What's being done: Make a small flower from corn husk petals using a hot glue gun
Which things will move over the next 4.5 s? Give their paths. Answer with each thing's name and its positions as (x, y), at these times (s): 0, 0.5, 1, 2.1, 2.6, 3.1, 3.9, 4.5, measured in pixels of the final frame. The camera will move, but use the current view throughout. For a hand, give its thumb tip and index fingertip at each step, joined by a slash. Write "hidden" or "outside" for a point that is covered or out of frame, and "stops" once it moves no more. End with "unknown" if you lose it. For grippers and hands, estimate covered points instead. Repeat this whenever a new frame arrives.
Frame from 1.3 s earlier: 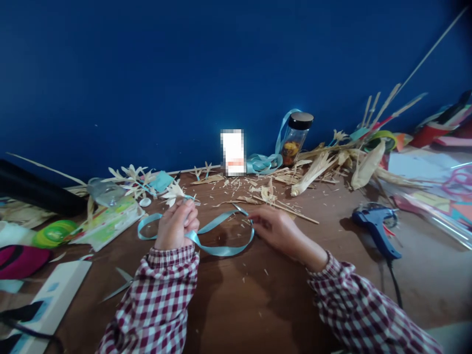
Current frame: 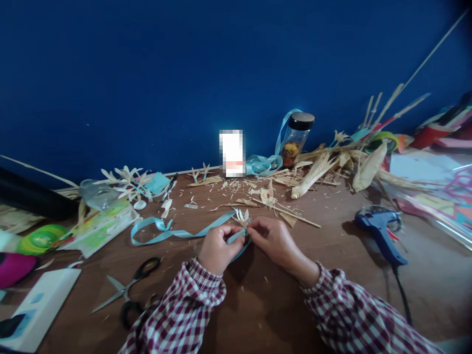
small corn husk flower: (243, 218) (247, 214) (243, 216) (244, 214) (237, 210) (242, 213) (250, 219) (248, 219)
left hand: (246, 237)/(247, 236) (239, 222)/(240, 225) (246, 231)/(246, 232) (244, 229)/(245, 228) (239, 224)/(237, 225) unknown
right hand: (250, 231)/(247, 234) (252, 227)/(251, 232) (249, 229)/(248, 234) (249, 226)/(245, 223) (274, 229)/(269, 216) (323, 248)/(316, 238) (258, 230)/(255, 235) (256, 232)/(254, 237)

